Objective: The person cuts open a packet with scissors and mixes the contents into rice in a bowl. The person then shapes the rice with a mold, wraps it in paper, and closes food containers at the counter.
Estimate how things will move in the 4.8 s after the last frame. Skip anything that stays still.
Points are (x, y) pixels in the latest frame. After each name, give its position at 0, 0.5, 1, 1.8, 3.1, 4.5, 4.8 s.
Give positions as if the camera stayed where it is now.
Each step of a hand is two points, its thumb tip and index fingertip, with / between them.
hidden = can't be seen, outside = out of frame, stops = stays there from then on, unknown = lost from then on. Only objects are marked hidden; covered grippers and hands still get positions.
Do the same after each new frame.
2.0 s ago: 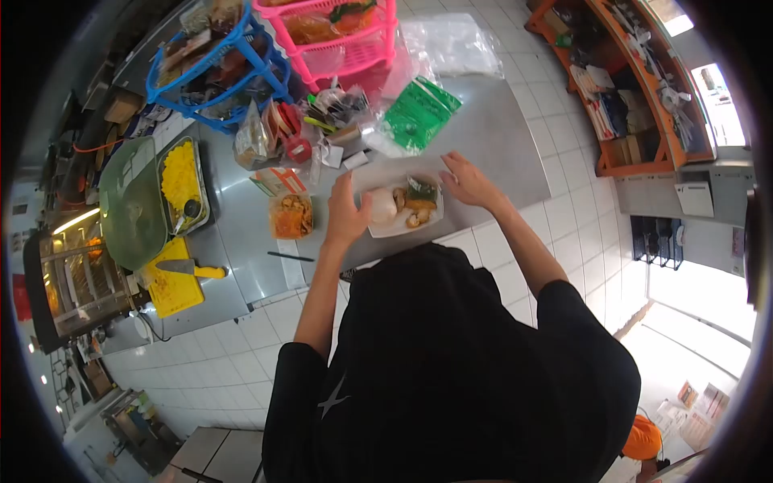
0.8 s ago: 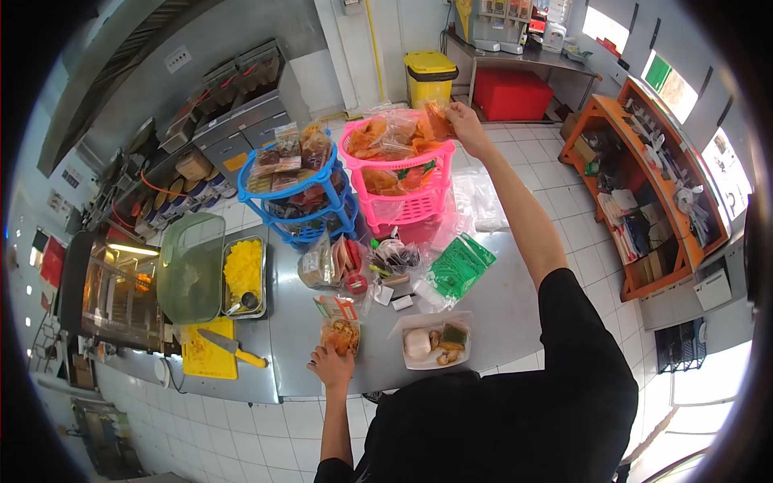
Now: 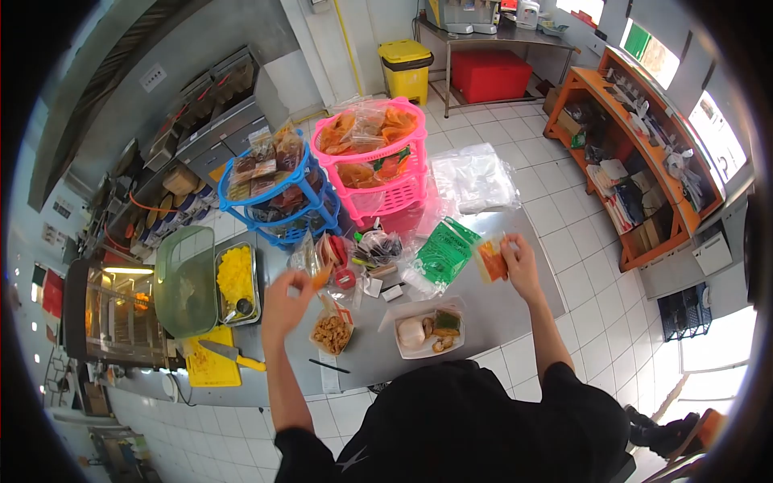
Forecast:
orange sauce packet: (320, 279) (388, 119) hidden hidden hidden hidden hidden
orange sauce packet: (492, 260) (531, 320) (345, 337) (332, 329) (332, 329) hidden hidden
left hand: (310, 283)/(306, 282) (401, 131)/(397, 124) (285, 322)/(283, 313) (390, 329)/(398, 310) (399, 338)/(394, 329) (229, 475)/(241, 467) outside
right hand: (504, 242)/(503, 244) (549, 310)/(546, 309) (349, 339)/(347, 330) (469, 315)/(456, 302) (444, 329)/(464, 311) (221, 424)/(228, 430) (184, 422)/(192, 429)

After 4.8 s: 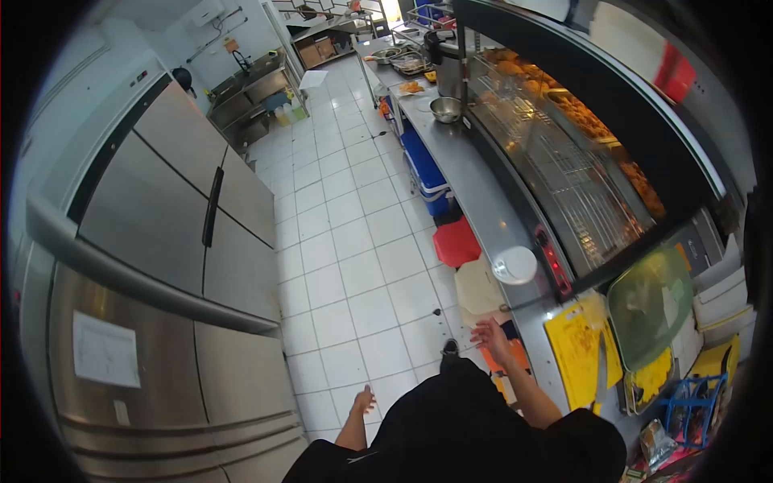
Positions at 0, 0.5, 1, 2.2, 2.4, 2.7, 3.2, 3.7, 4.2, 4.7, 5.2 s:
clear plastic bag: (314, 78) (314, 78) (314, 78) (314, 78) (333, 99) hidden hidden hidden hidden hidden hidden
left hand: (368, 384)/(375, 396) (321, 299)/(340, 307) (282, 157)/(291, 163) (302, 145)/(303, 148) (334, 98)/(338, 100) (379, 76)/(382, 78) (352, 76)/(352, 80) (368, 44)/(369, 48) (369, 40)/(371, 41) (377, 38)/(381, 36) (380, 23)/(383, 23)
right hand: (491, 321)/(477, 329) (388, 170)/(384, 185) (379, 138)/(374, 146) (336, 133)/(333, 142) (327, 132)/(321, 141) (335, 130)/(328, 136) (371, 51)/(377, 47) (360, 40)/(364, 39) (363, 36)/(367, 38) (355, 40)/(360, 38) (333, 78)/(336, 80)

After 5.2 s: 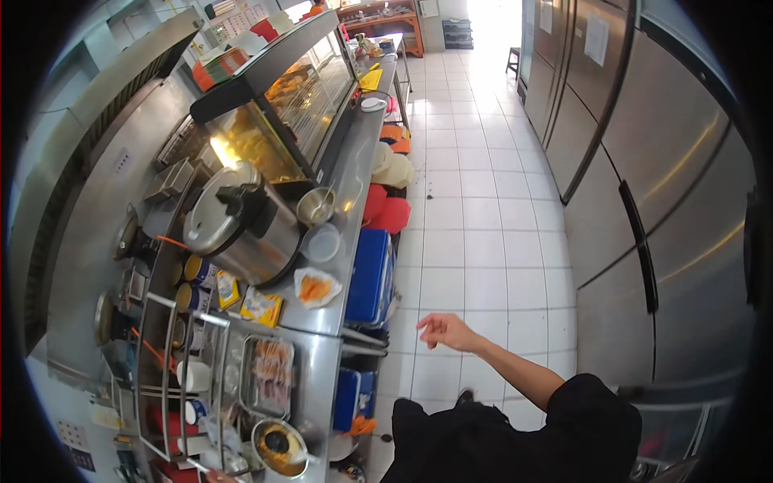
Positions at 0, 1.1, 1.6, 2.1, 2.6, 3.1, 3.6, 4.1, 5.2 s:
left hand: (216, 466)/(213, 467) (421, 127)/(421, 132) (401, 56)/(403, 59) (392, 37)/(382, 34) (390, 43)/(380, 39) (391, 41)/(380, 38) (390, 42)/(382, 39) stops
right hand: (425, 337)/(420, 329) (491, 121)/(493, 125) (434, 55)/(435, 58) (398, 33)/(393, 30) (390, 40)/(381, 39) stops

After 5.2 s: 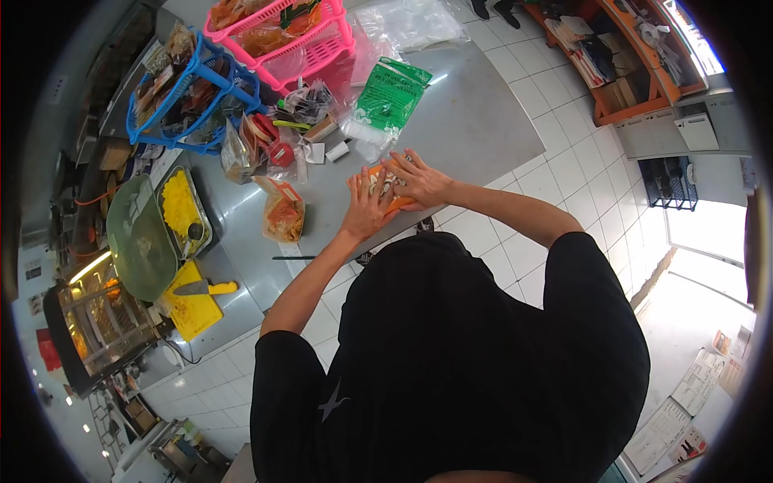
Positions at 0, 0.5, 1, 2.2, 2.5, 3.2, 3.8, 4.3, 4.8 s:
orange Mang Katsu meal box: (386, 191) (385, 192) (384, 191) (391, 183) (385, 185) (388, 183) (388, 183) (399, 176) (394, 184)
small white, green and orange food box: (284, 217) (284, 217) (284, 217) (284, 217) (284, 217) (289, 197) stops
left hand: (398, 212)/(397, 184) (398, 218)/(403, 196) (397, 214)/(402, 193) (386, 213)/(405, 192) (388, 213)/(401, 195) (289, 258)/(283, 249) (325, 234)/(326, 226) (406, 204)/(397, 162) (243, 197)/(247, 199)
right hand: (404, 207)/(399, 190) (409, 213)/(403, 175) (406, 205)/(396, 179) (414, 196)/(409, 190) (386, 200)/(378, 187) (304, 181)/(315, 189) (405, 187)/(401, 168) (438, 76)/(439, 71) (315, 178)/(305, 152)

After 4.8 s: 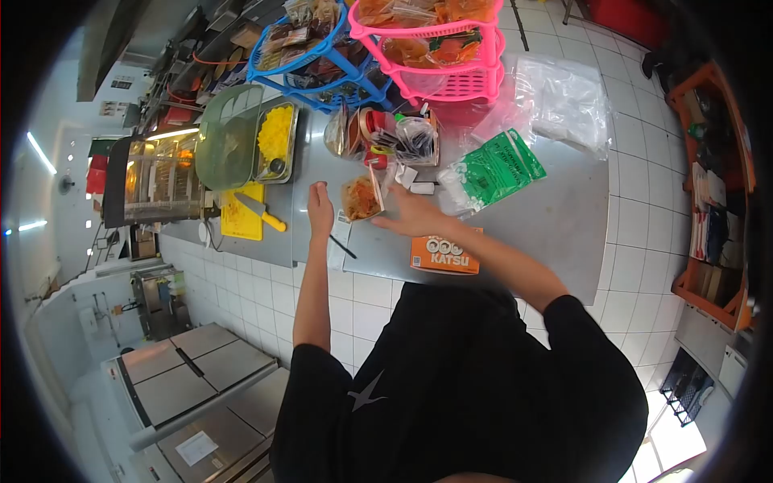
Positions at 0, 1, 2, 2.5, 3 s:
small white, green and orange food box: (361, 198) (372, 207) (388, 219) (387, 219) (383, 213)
left hand: (321, 184)/(326, 183) (345, 193)/(343, 173) (367, 229)/(366, 229) (363, 237)/(368, 240) (354, 228)/(358, 228)
right hand: (379, 219)/(386, 187) (382, 190)/(374, 169) (386, 221)/(407, 207) (387, 217)/(409, 209) (385, 213)/(406, 204)

